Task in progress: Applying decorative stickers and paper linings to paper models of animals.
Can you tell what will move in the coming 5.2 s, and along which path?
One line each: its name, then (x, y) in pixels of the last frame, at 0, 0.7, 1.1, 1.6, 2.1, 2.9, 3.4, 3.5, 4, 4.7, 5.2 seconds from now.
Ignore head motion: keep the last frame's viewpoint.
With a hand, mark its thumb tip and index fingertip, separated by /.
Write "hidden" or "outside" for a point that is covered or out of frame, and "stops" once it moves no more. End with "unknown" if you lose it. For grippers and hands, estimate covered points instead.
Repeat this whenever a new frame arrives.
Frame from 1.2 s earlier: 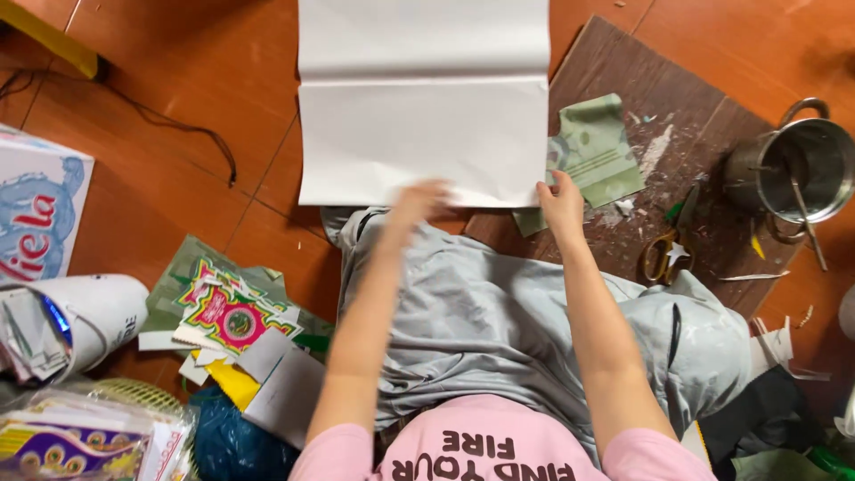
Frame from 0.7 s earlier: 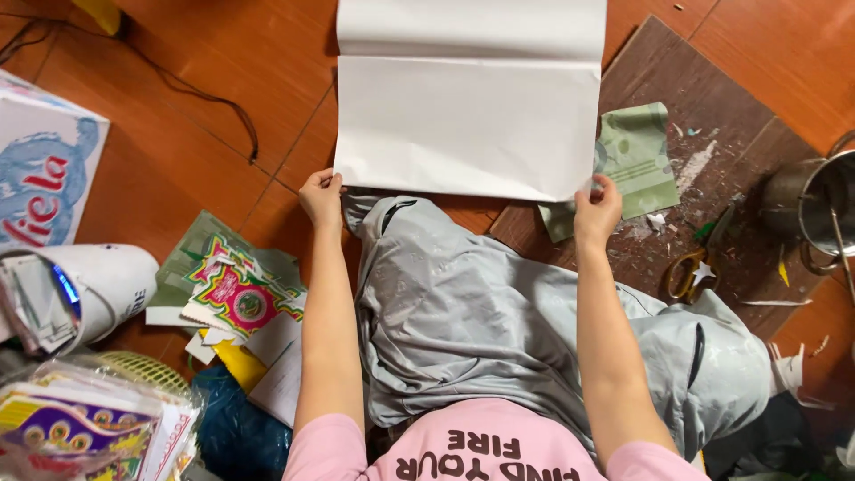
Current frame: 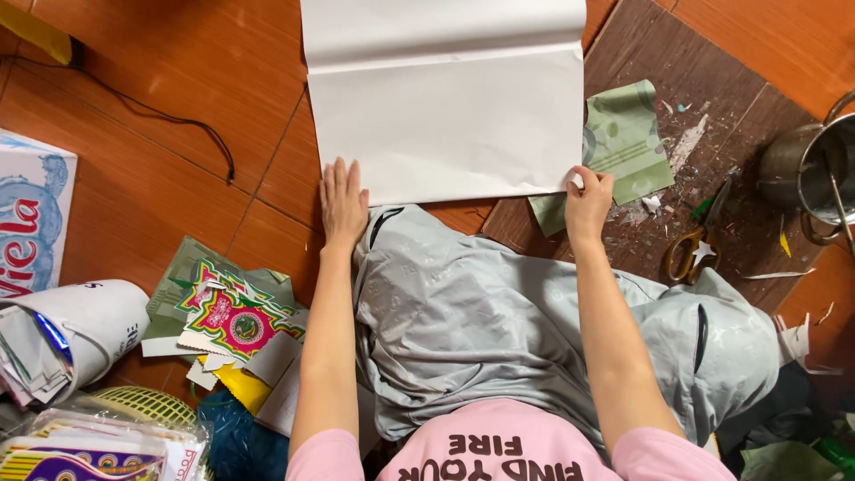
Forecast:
large white paper sheet: (448, 94) (439, 69) (447, 69) (445, 102) (455, 127) (461, 124) (460, 125) (461, 125) (444, 126) (429, 145) (435, 152)
left hand: (366, 190)/(354, 160) (389, 210)/(362, 168) (393, 208)/(366, 167) (395, 210)/(367, 168) (382, 204)/(359, 190) (426, 90)/(416, 50) (433, 81)/(421, 44) (434, 80)/(426, 44) (433, 88)/(423, 48) (385, 109)/(364, 72) (348, 107)/(311, 77)
right hand: (569, 182)/(575, 166) outside outside (597, 99)/(608, 92) (573, 161)/(579, 146) (583, 159)/(581, 144) (582, 162)/(581, 145) (583, 160)/(581, 144) (554, 146)/(544, 128) (520, 88)/(534, 57) (528, 97)/(553, 66)

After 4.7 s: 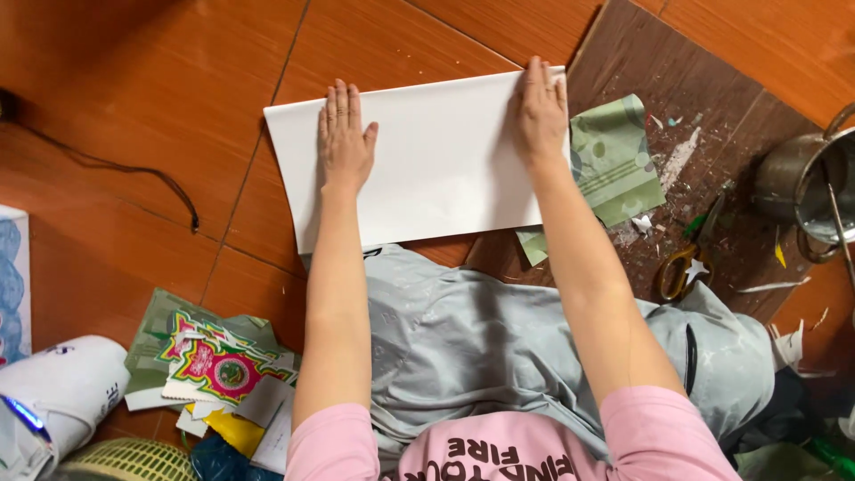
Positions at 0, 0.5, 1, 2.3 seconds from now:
large white paper sheet: (425, 158) (432, 165) (429, 153) (546, 159)
left hand: (377, 122)/(351, 85) (336, 121)/(294, 93) (312, 179)/(277, 162) (424, 225)/(417, 197)
right hand: (520, 92)/(534, 58) (528, 103)/(556, 69) (516, 174)/(538, 140) (660, 198)/(656, 192)

